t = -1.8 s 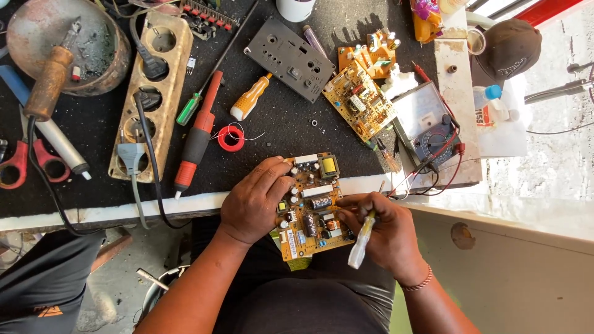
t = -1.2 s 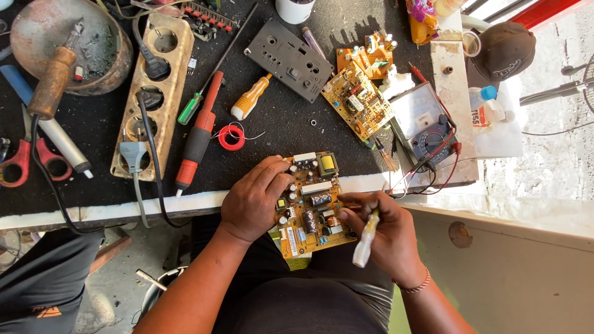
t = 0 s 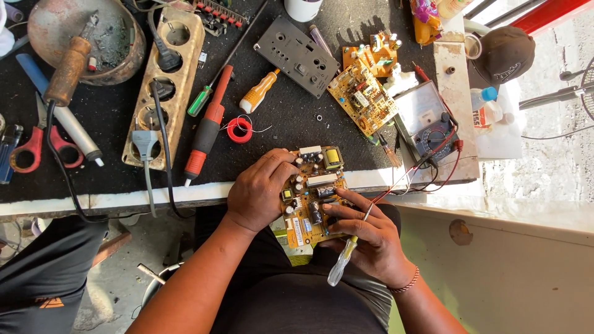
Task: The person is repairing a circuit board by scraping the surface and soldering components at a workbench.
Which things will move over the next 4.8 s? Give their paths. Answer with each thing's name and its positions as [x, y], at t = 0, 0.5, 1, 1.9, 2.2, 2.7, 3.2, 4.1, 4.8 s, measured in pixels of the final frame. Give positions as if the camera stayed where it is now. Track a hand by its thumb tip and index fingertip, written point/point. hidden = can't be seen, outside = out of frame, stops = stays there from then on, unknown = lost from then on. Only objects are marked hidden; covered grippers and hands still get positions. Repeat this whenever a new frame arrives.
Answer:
large green and tan circuit board: [314, 197] [314, 196] [326, 197] [328, 184] [328, 188] [319, 212] [305, 205] stops
clear-handled tester screwdriver: [349, 249] [354, 248] [368, 247] [394, 245] [375, 267] [400, 271] [389, 269] [393, 269] [396, 267]
left hand: [293, 177]/[295, 172] [294, 184]/[294, 171] [278, 208]/[268, 172] [322, 232]/[320, 203] [330, 241]/[325, 211] [268, 218]/[312, 215] [282, 246]/[296, 251] [285, 247]/[303, 243] [289, 249]/[308, 235]
right hand: [324, 246]/[331, 231] [329, 242]/[335, 226] [336, 239]/[347, 219] [369, 240]/[379, 209] [349, 246]/[348, 231] [368, 247]/[354, 226] [363, 247]/[358, 208] stops

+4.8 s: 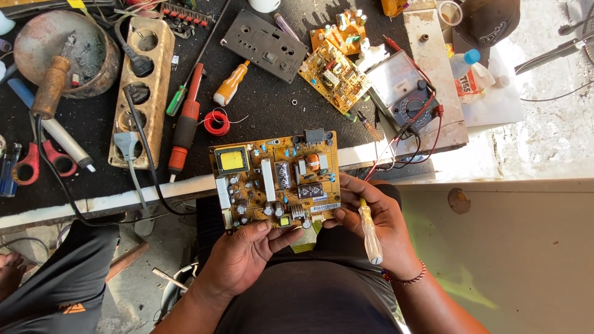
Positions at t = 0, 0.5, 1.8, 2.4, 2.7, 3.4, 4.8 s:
large green and tan circuit board: [277, 181] [282, 181] [302, 182] [303, 186] [304, 188] [304, 188] [329, 244]
clear-handled tester screwdriver: [369, 230] [374, 225] [388, 221] [387, 232] [384, 235] [385, 236] [400, 230]
left hand: [266, 225]/[283, 210] [271, 227]/[282, 224] [254, 209]/[264, 203] [262, 216]/[264, 190] [262, 218]/[261, 191] [258, 215]/[265, 195] [275, 237]/[278, 213]
right hand: [337, 213]/[332, 177] [340, 211]/[336, 176] [349, 212]/[345, 183] [349, 217]/[345, 185] [346, 219]/[342, 187] [346, 220]/[342, 186] [375, 253]/[371, 225]

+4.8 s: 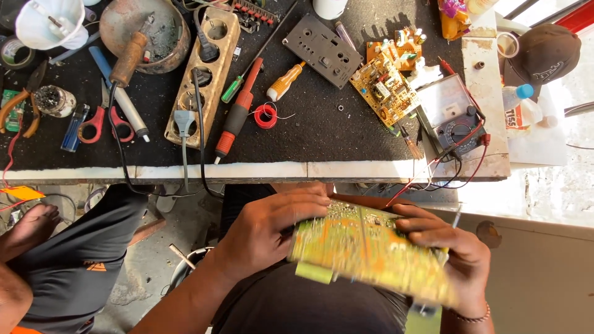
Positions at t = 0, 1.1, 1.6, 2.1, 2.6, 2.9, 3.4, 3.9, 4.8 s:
large green and tan circuit board: [369, 250] [358, 266] [358, 264] [373, 195] [358, 208] [334, 228] [344, 224] [372, 194] [367, 203]
clear-handled tester screwdriver: [444, 250] [462, 255] [463, 254] [433, 265] [419, 266] [409, 274] [420, 265] [449, 265] [465, 261]
left hand: [317, 234]/[326, 211] [293, 233]/[309, 226] [290, 226]/[311, 223] [327, 222]/[312, 170] [315, 196]/[311, 155] [309, 199]/[305, 152] [272, 176]/[311, 169] [315, 217]/[318, 198] [310, 200]/[322, 199]
right hand: [414, 268]/[413, 240] [424, 269]/[408, 261] [423, 268]/[409, 260] [403, 235]/[406, 223] [398, 243]/[401, 228] [389, 259]/[376, 251] [403, 249]/[395, 237] [413, 229]/[424, 223] [428, 248]/[419, 217]

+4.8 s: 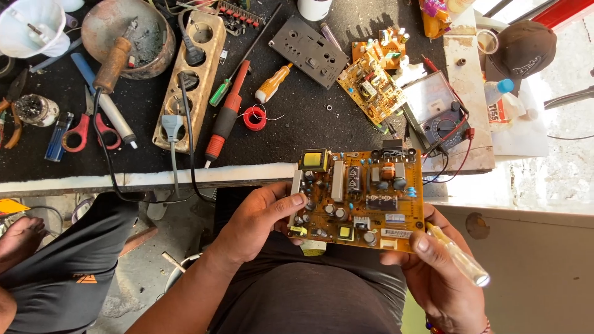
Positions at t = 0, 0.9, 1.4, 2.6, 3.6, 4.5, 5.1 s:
large green and tan circuit board: [357, 199] [320, 182] [300, 189] [294, 165] [300, 163] [313, 154] [311, 153]
clear-handled tester screwdriver: [453, 250] [382, 269] [368, 249] [336, 128] [333, 103] stops
left hand: [301, 198]/[313, 197] [303, 174]/[311, 155] [202, 146]/[282, 130] [278, 126]/[280, 131] [297, 119]/[295, 118] [305, 122]/[295, 116] [299, 121]/[291, 113]
right hand: [417, 240]/[408, 210] [346, 254]/[353, 234] [349, 236]/[346, 232] [344, 135]/[352, 132] [338, 141]/[341, 128] [328, 140]/[336, 125] [327, 141]/[335, 117]

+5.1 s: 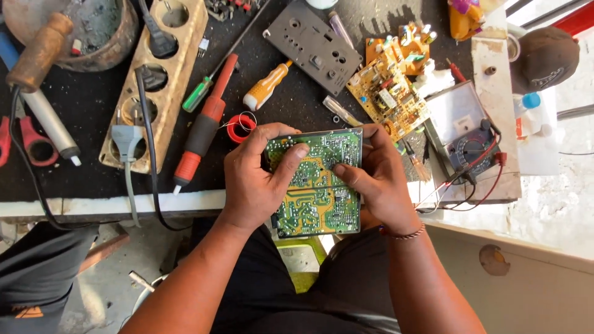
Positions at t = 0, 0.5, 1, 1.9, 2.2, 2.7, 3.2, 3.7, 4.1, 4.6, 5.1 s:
wooden-handled soldering iron: [46, 45] [46, 45] [46, 45] [46, 45] [46, 45] [46, 45] [46, 45] [46, 45] [49, 43] [63, 106] [402, 243]
left hand: [302, 143]/[291, 131] [307, 146]/[293, 130] [312, 145]/[297, 132] [316, 147]/[302, 134] [316, 152]/[302, 138] [314, 149]/[300, 136] [310, 147]/[301, 134] [312, 151]/[299, 128] [65, 67]/outside [33, 182]/outside outside/[380, 291]
right hand: [335, 167]/[347, 136] [334, 165]/[344, 124] [336, 165]/[349, 129] [344, 149]/[349, 135] [330, 156]/[345, 133] [345, 149]/[351, 132] [344, 154]/[353, 133] [348, 159]/[355, 141] [385, 161]/[385, 137] [400, 186]/[399, 186] [368, 275]/[386, 256]

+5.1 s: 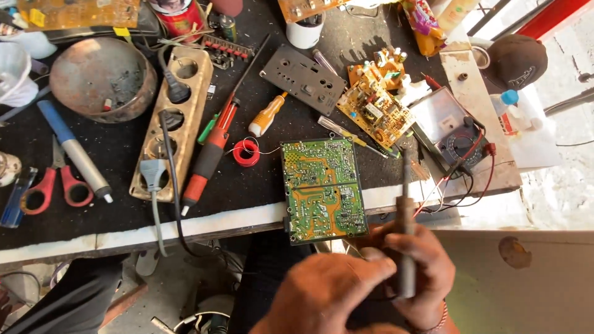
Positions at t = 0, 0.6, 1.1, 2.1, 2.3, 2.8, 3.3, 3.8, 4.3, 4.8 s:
wooden-handled soldering iron: [406, 227] [397, 147] [396, 152] [356, 136] [383, 143] [400, 164] [388, 182] [381, 181] stops
red spool of solder wire: [246, 153] hidden hidden [254, 142] hidden hidden hidden [243, 142] stops
left hand: [393, 326]/[390, 267] [271, 163]/[274, 138] [273, 140]/[275, 138] [313, 148]/[317, 141] [287, 142]/[291, 136] [277, 140]/[286, 137] [279, 141]/[287, 140] [283, 142]/[293, 140] stops
right hand: [380, 263]/[393, 241] [414, 170]/[406, 151] [414, 173]/[411, 146] [334, 159]/[348, 148] [362, 166]/[377, 152] [415, 178]/[410, 158] [398, 190]/[392, 169] [390, 189]/[386, 172] [386, 190]/[381, 170] [385, 191]/[380, 172]

